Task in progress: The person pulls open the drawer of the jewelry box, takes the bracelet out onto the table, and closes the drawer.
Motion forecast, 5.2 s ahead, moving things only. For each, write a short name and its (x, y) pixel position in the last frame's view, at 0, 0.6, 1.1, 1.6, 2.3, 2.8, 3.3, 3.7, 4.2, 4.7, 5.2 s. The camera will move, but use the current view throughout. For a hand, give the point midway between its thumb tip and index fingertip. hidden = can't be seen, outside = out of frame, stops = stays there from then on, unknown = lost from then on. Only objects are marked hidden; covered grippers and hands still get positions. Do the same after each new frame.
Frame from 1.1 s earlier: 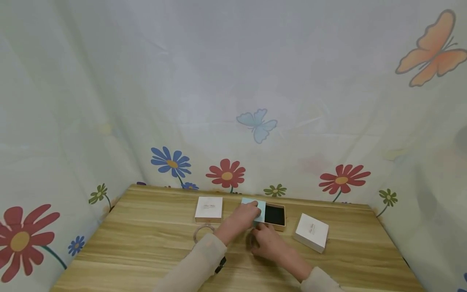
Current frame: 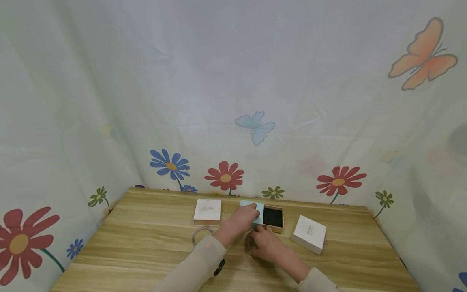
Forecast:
right hand: (245, 243) (248, 240) (254, 233) (257, 230) (265, 225) (268, 221) (276, 217) (278, 213) (280, 214) (281, 216) (281, 219)

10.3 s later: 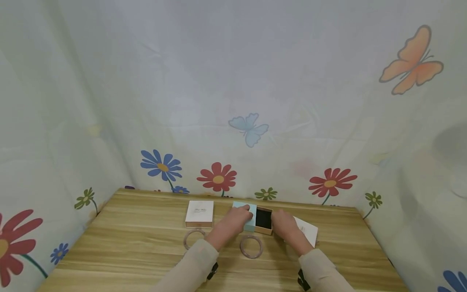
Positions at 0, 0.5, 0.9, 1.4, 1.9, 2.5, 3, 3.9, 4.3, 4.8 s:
right hand: (271, 220) (270, 220) (270, 220) (264, 219) (259, 218) (253, 216) (252, 218) stops

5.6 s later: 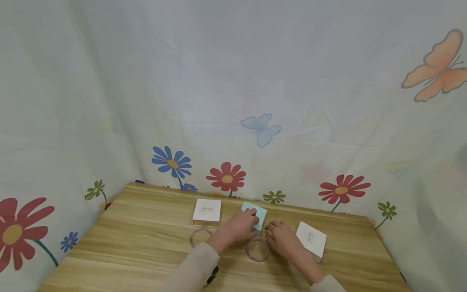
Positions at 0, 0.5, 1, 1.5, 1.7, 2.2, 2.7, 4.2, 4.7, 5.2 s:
left hand: (250, 226) (253, 226) (255, 224) (247, 221) (247, 220) (247, 219) (250, 221) (272, 242) (282, 246) (292, 247)
right hand: (261, 229) (261, 232) (259, 232) (260, 232) (260, 232) (256, 232) (263, 234) (291, 233) (303, 235) (310, 237)

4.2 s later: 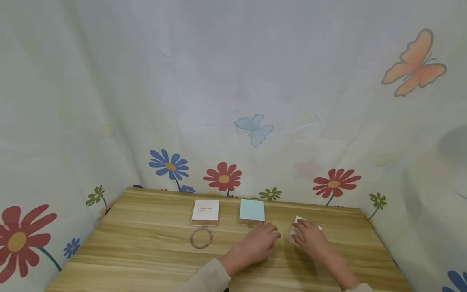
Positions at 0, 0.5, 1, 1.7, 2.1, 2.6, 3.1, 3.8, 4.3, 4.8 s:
white jewelry box with sliding drawer: (306, 234) (306, 235) (306, 234) (306, 234) (306, 234) (306, 233) (303, 230) (296, 225) stops
left hand: (270, 237) (279, 240) (288, 241) (298, 244) (297, 243) (299, 240) (296, 236) (287, 228) (294, 232) (297, 230)
right hand: (287, 228) (298, 229) (306, 230) (313, 233) (314, 234) (316, 236) (317, 238) (310, 235) (300, 230) (299, 230)

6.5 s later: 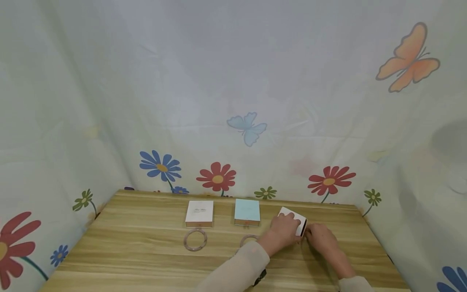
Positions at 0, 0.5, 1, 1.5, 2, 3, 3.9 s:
white jewelry box with sliding drawer: (291, 224) (292, 225) (293, 225) (293, 225) (293, 225) (297, 227) (301, 229)
right hand: (299, 231) (302, 232) (303, 233) (304, 234) (304, 235) (309, 237) (317, 240)

